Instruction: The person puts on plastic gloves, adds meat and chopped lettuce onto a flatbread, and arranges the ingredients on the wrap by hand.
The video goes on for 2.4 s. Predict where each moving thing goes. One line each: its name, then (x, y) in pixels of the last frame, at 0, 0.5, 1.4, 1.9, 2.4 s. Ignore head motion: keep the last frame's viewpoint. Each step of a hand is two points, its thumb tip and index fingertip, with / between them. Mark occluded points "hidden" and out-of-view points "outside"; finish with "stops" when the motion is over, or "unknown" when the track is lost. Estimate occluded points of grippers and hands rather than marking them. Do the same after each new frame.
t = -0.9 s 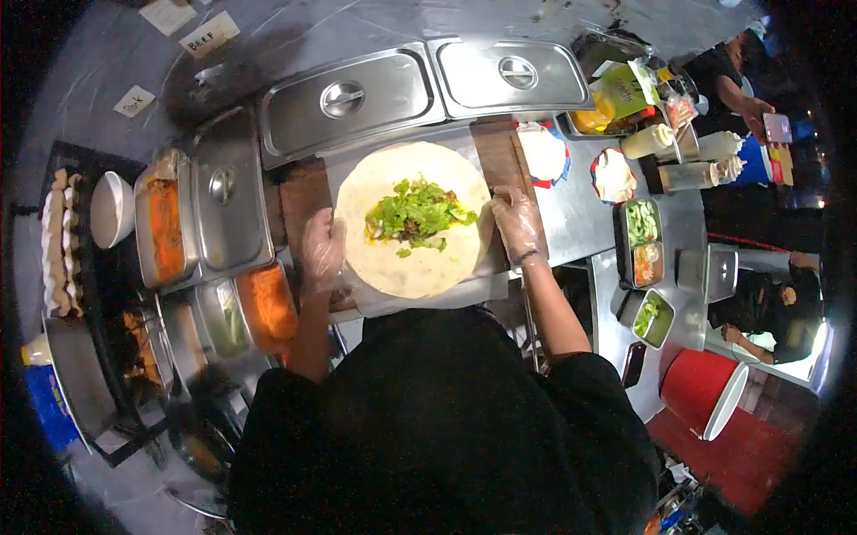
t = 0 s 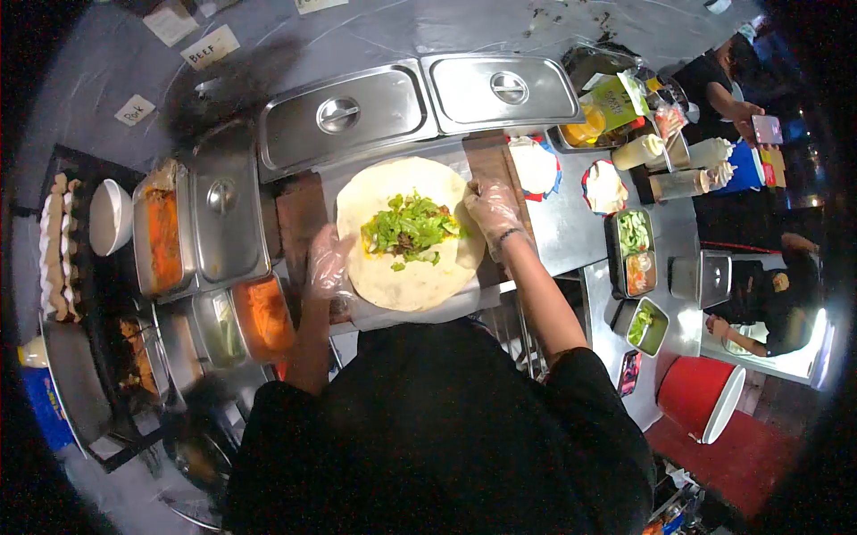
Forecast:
left hand: (355, 232)/(353, 225) (372, 240)/(364, 225) (351, 247)/(354, 234) (389, 230)/(395, 220) (429, 203)/(430, 196)
right hand: (471, 192)/(473, 185) (461, 195)/(476, 180) (476, 205)/(483, 202) (451, 195)/(448, 191) (436, 189)/(437, 190)

